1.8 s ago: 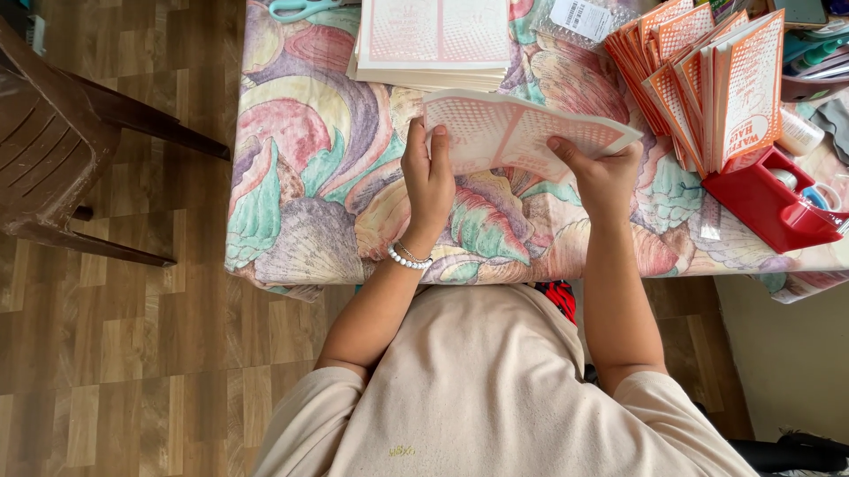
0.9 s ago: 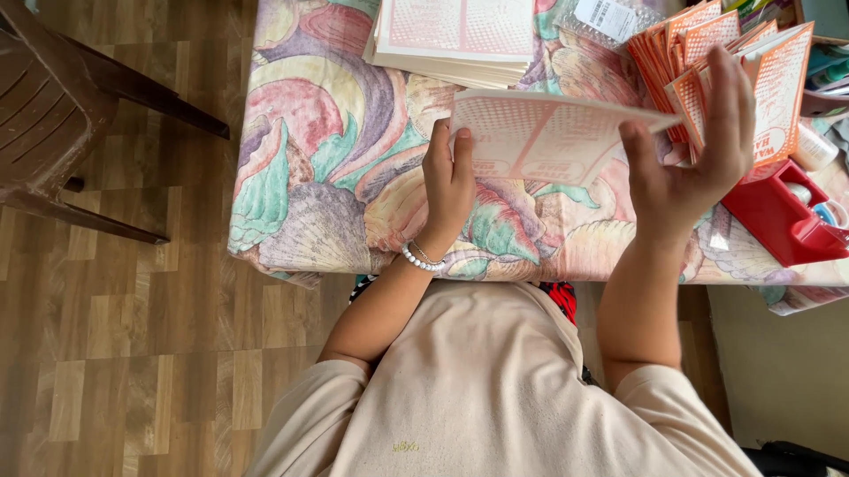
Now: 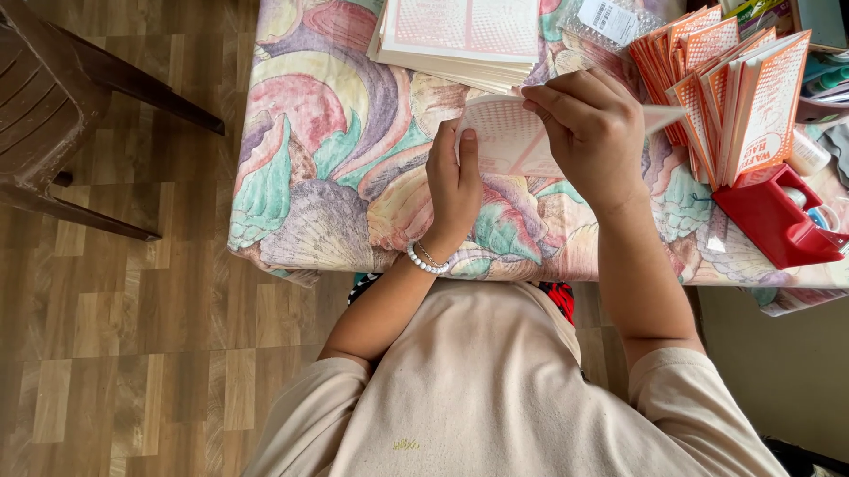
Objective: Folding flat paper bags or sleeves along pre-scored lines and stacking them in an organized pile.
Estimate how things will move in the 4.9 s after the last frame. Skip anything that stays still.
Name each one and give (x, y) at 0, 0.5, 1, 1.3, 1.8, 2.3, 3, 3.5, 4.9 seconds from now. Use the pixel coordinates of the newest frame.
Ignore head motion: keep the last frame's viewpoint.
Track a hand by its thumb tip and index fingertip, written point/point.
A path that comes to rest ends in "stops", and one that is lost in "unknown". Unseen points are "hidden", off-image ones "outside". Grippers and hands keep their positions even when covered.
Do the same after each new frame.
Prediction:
unfolded white paper waffle sleeves with pink print: (547, 136) (537, 141) (535, 137) (545, 133) (531, 125) stops
left hand: (467, 131)/(474, 144) (462, 139)/(470, 145) (462, 140)/(468, 137) (456, 139)/(462, 148) (444, 134)/(453, 129) (447, 139)/(452, 134) (441, 140)/(449, 145) (442, 141)/(449, 139) (444, 116)/(450, 111)
right hand: (530, 91)/(527, 91) (519, 103)/(515, 91) (519, 95)/(511, 83) (582, 140)/(720, 33) (559, 131)/(581, 128) (542, 145)/(572, 126) (540, 147)/(569, 126) (544, 137)/(567, 129) (551, 135)/(574, 129)

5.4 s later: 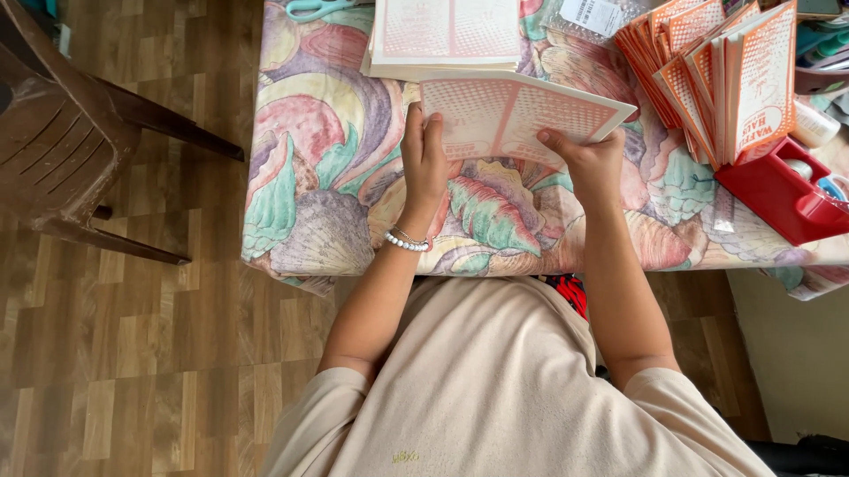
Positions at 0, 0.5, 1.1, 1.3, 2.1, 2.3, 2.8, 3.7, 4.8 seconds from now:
unfolded white paper waffle sleeves with pink print: (512, 119) (510, 119) (530, 161) (534, 200) (522, 197) (523, 195) (523, 192) (523, 188) (523, 181)
left hand: (432, 123)/(441, 119) (433, 122)/(432, 141) (447, 163)/(437, 185) (446, 146)/(445, 118) (455, 141)/(463, 140) (459, 146)/(470, 139) (465, 144)/(461, 149) (463, 133)/(455, 151) (464, 135)/(462, 138)
right hand: (527, 132)/(549, 120) (549, 102)/(612, 39) (528, 94)/(531, 102) (528, 124)/(528, 128) (515, 137)/(510, 137) (535, 133)/(515, 139) (528, 146)/(520, 147) (524, 143)/(500, 145) (492, 133)/(494, 136)

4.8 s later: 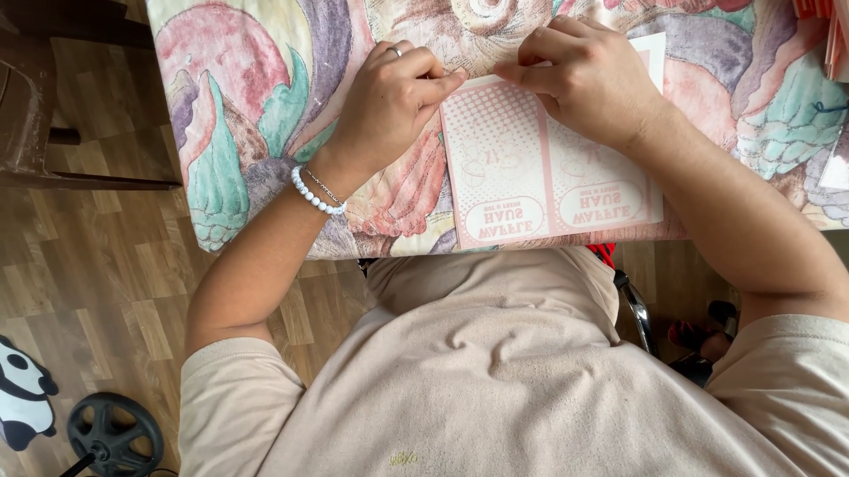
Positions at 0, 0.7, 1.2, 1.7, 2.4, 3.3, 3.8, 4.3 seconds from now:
unfolded white paper waffle sleeves with pink print: (548, 152) (548, 152) (567, 140) (524, 108) (541, 113) (536, 130) stops
left hand: (459, 84)/(458, 85) (460, 93)/(436, 19) (413, 109)/(438, 109) (372, 126)/(393, 97) (399, 110)/(414, 105) (395, 127)/(401, 125) (397, 134)/(408, 130) (402, 133)/(412, 126)
right hand: (504, 70)/(507, 75) (522, 59)/(508, 64) (678, 182)/outside (595, 105)/(658, 51) (596, 101)/(641, 78) (606, 124)/(643, 97) (606, 119)/(642, 96) (602, 127)/(642, 105)

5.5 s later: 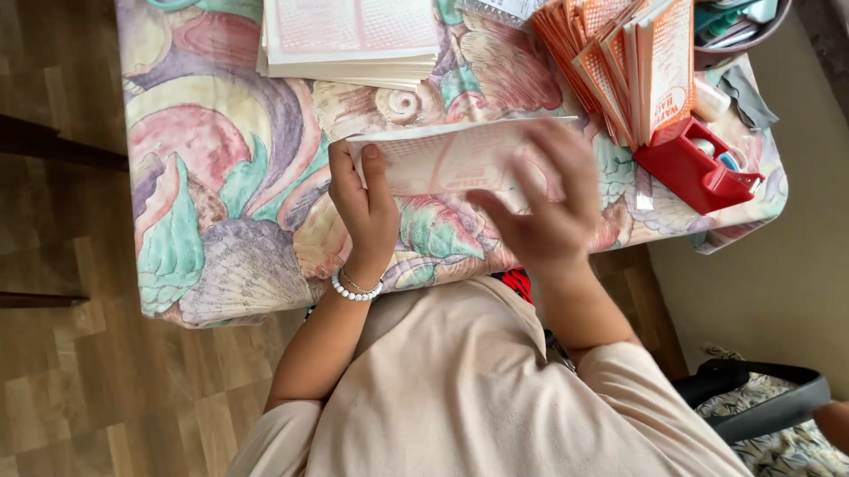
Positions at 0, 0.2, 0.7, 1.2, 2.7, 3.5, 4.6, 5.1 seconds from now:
unfolded white paper waffle sleeves with pink print: (454, 156) (466, 154) (453, 199) (450, 179) stops
left hand: (364, 155)/(371, 150) (363, 156)/(371, 161) (364, 182)/(353, 166) (371, 139)/(373, 139) (364, 125)/(414, 105) (368, 163)/(379, 117) (392, 170)/(393, 129) (396, 167)/(397, 142)
right hand: (458, 184)/(502, 156) (384, 144)/(392, 133) (391, 137)/(391, 140) (390, 135)/(384, 130) (412, 141)/(400, 150) (395, 139)/(387, 137) (424, 131)/(436, 143) (448, 124)/(456, 132)

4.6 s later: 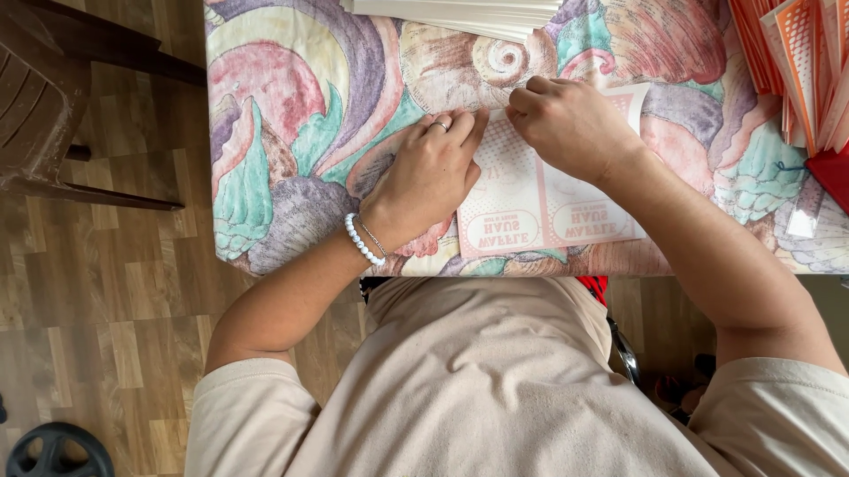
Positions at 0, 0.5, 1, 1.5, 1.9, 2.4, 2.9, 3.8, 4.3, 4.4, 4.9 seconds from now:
left hand: (475, 157)/(486, 108) (480, 150)/(486, 121) (488, 161)/(512, 110) (507, 151)/(538, 101) (503, 145)/(527, 117) (501, 140)/(538, 112) (515, 129)/(533, 123) (526, 140)/(575, 89) (536, 129)/(571, 101) (555, 127)/(567, 109) (551, 134)/(588, 94)
right hand: (522, 110)/(534, 125) (554, 107)/(562, 116) (558, 113)/(565, 129) (568, 109)/(557, 111) (592, 110)/(591, 128) (585, 106)/(573, 107) (581, 109)/(567, 98) (619, 101)/(616, 124) (602, 104)/(590, 106) (605, 106)/(587, 107) (632, 102)/(629, 107)

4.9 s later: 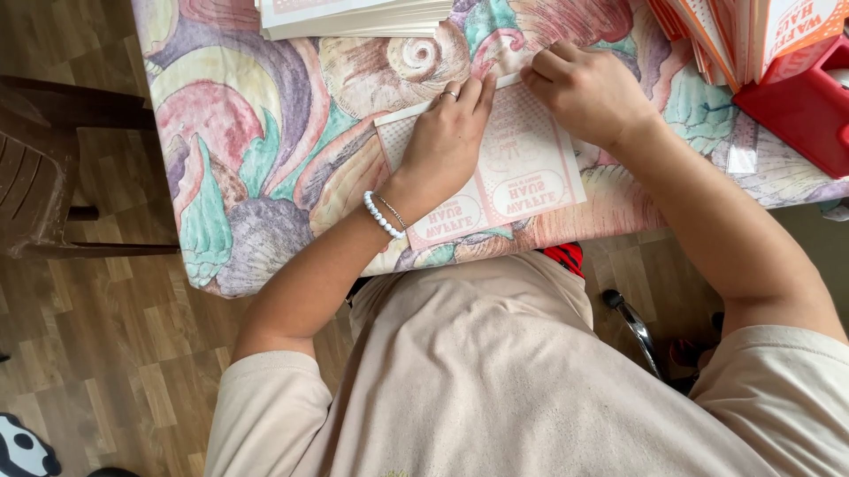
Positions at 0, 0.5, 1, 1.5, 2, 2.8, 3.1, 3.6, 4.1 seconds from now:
unfolded white paper waffle sleeves with pink print: (480, 158) (480, 157) (480, 155) (481, 157) (478, 158) (450, 134) (448, 135) (400, 244) (406, 201)
left hand: (469, 119)/(492, 74) (467, 122)/(492, 81) (479, 116)/(497, 74) (473, 115)/(496, 75) (467, 91)/(493, 44) (367, 147)/(359, 121) (347, 150)/(380, 173) (357, 210)/(367, 243) (307, 152)/(286, 141)
right hand: (539, 74)/(538, 79) (539, 71)/(544, 87) (532, 70)/(545, 83) (522, 81)/(545, 69) (625, 78)/(607, 32) (479, 124)/(516, 74) (470, 139)/(500, 106) (335, 172)/(331, 113) (321, 138)/(318, 140)

